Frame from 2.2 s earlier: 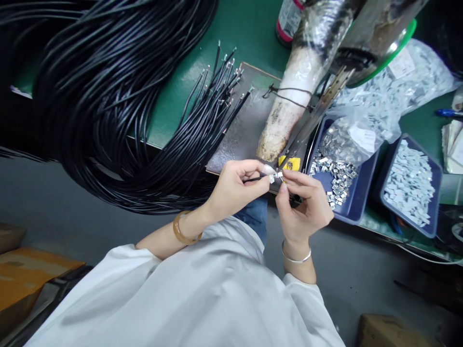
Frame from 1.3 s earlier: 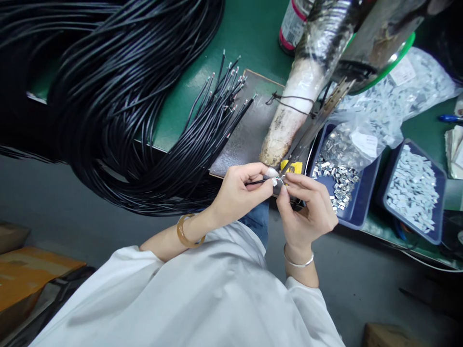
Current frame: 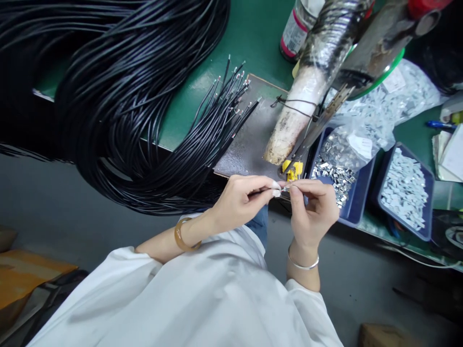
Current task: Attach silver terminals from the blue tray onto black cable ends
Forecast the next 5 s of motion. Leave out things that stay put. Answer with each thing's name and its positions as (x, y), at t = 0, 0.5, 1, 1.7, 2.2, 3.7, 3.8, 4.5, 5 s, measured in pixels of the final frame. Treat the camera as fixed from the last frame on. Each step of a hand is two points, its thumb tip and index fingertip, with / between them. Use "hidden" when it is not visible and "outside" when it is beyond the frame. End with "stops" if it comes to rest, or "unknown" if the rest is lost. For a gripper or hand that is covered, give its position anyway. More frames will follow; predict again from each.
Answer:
black cable: (257, 191) (256, 198) (257, 185) (259, 183) (261, 213) hidden hidden hidden hidden
silver terminal: (286, 189) (285, 188) (285, 181) (285, 180) (284, 216) hidden hidden hidden hidden
left hand: (278, 193)/(276, 199) (272, 193)/(284, 192) (276, 185)/(280, 189) (282, 185)/(283, 185) (273, 217)/(277, 214) (288, 200)/(280, 196) (284, 197)/(281, 196) (281, 197)/(279, 202) (275, 195)/(280, 198)
right hand: (289, 187)/(292, 190) (277, 194)/(276, 199) (295, 192)/(301, 188) (282, 190)/(287, 195) unknown

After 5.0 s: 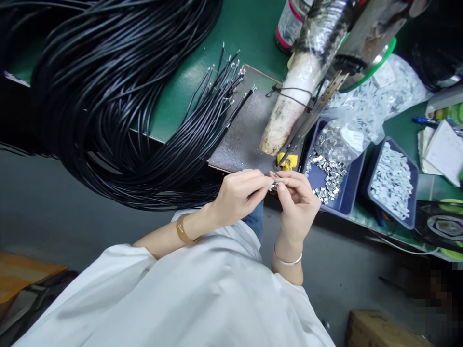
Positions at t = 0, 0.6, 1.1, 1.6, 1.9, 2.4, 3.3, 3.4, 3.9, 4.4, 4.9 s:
black cable: (252, 195) (252, 195) (254, 186) (264, 190) (256, 188) (253, 191) (252, 173) (253, 172) stops
silver terminal: (276, 183) (276, 184) (277, 184) (274, 184) (276, 183) (278, 187) (277, 173) (278, 172) (278, 169) stops
left hand: (270, 187)/(275, 189) (270, 187)/(275, 189) (271, 187)/(271, 189) (268, 186)/(271, 191) (270, 188)/(273, 191) (274, 192)/(272, 195) (275, 176)/(272, 180) (276, 175)/(274, 179) (275, 173)/(271, 177) (275, 169)/(274, 175) (276, 172)/(275, 176)

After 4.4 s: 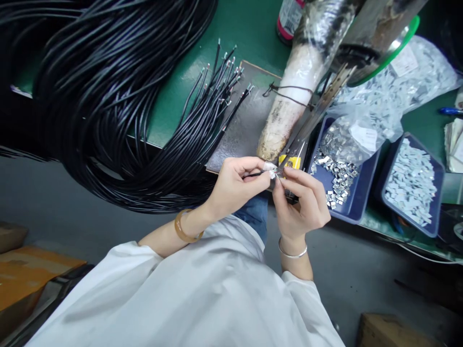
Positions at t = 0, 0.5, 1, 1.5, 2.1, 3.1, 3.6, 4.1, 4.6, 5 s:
right hand: (277, 182)/(278, 180) (277, 181)/(279, 182) (276, 186)/(280, 189) (279, 183)/(282, 186) (279, 187)/(282, 191) (281, 185)/(283, 189) stops

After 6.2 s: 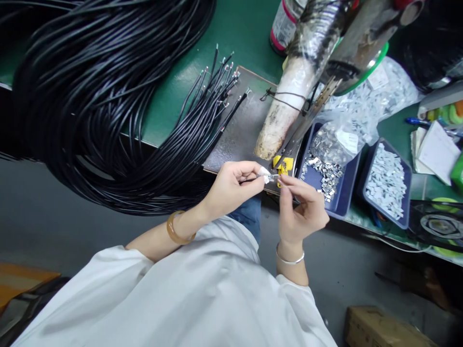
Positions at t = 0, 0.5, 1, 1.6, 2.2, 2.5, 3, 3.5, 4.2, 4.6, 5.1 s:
black cable: (247, 180) (249, 176) (249, 187) (246, 183) (251, 177) (249, 177) (250, 208) hidden hidden hidden hidden
black cable: hidden hidden hidden hidden hidden hidden hidden (202, 99) (249, 221) (245, 188) (250, 190)
silver terminal: (276, 177) (276, 173) (276, 187) (273, 181) (276, 172) (276, 173) (269, 209) hidden hidden hidden hidden
silver terminal: hidden hidden hidden hidden hidden hidden hidden hidden hidden (286, 192) (277, 186)
left hand: (270, 181)/(270, 185) (270, 176)/(272, 180) (271, 193)/(268, 192) (269, 186)/(268, 188) (271, 177)/(271, 180) (270, 178)/(270, 180) (262, 212)/(267, 214) (200, 119)/(195, 125) (274, 233)/(276, 230) (267, 189)/(258, 193) (274, 191)/(271, 194)
right hand: (282, 188)/(287, 185) (273, 182)/(278, 185) (277, 189)/(280, 190) (279, 188)/(283, 189) (274, 179)/(276, 178) (272, 183)/(276, 186) unknown

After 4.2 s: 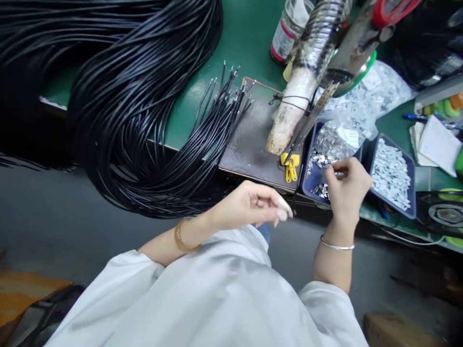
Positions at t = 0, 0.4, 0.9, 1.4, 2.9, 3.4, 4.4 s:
black cable: (266, 208) (259, 181) (264, 183) (262, 182) (263, 167) stops
silver terminal: hidden (297, 183) (288, 178) (283, 175) (285, 165) stops
left hand: (291, 216)/(291, 215) (279, 181)/(271, 186) (285, 183)/(283, 186) (289, 184)/(277, 190) (280, 165)/(281, 173) (282, 169)/(282, 173) (283, 168)/(280, 174)
right hand: (330, 168)/(332, 171) (302, 187)/(310, 193) (289, 181)/(288, 181) (285, 183)/(285, 180) (285, 174)/(289, 175) stops

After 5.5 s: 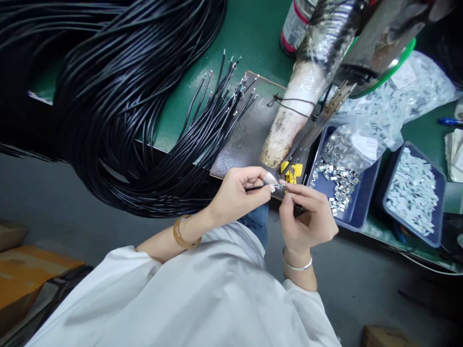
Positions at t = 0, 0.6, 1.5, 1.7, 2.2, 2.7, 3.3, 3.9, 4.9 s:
black cable: (254, 188) (252, 191) (257, 190) (254, 211) hidden hidden hidden hidden hidden
black cable: hidden hidden hidden hidden (226, 115) (265, 216) (251, 193) (254, 203) (254, 206)
silver terminal: (280, 187) (278, 188) (282, 189) (277, 220) hidden hidden hidden hidden hidden
silver terminal: hidden hidden hidden hidden hidden (328, 176) (324, 202) (285, 197) (281, 197)
left hand: (276, 193)/(275, 191) (274, 196)/(271, 198) (274, 191)/(276, 197) (268, 214)/(273, 215) (224, 119)/(220, 120) (280, 222)/(281, 225) (275, 196)/(270, 190) (281, 207)/(281, 211) (274, 203)/(280, 203)
right hand: (283, 193)/(286, 197) (281, 193)/(282, 196) (290, 193)/(294, 194) (334, 201)/(345, 203) (364, 227)/(345, 202) (328, 178)/(329, 181) (336, 197)/(343, 207) (284, 201)/(282, 200) (284, 203)/(281, 200)

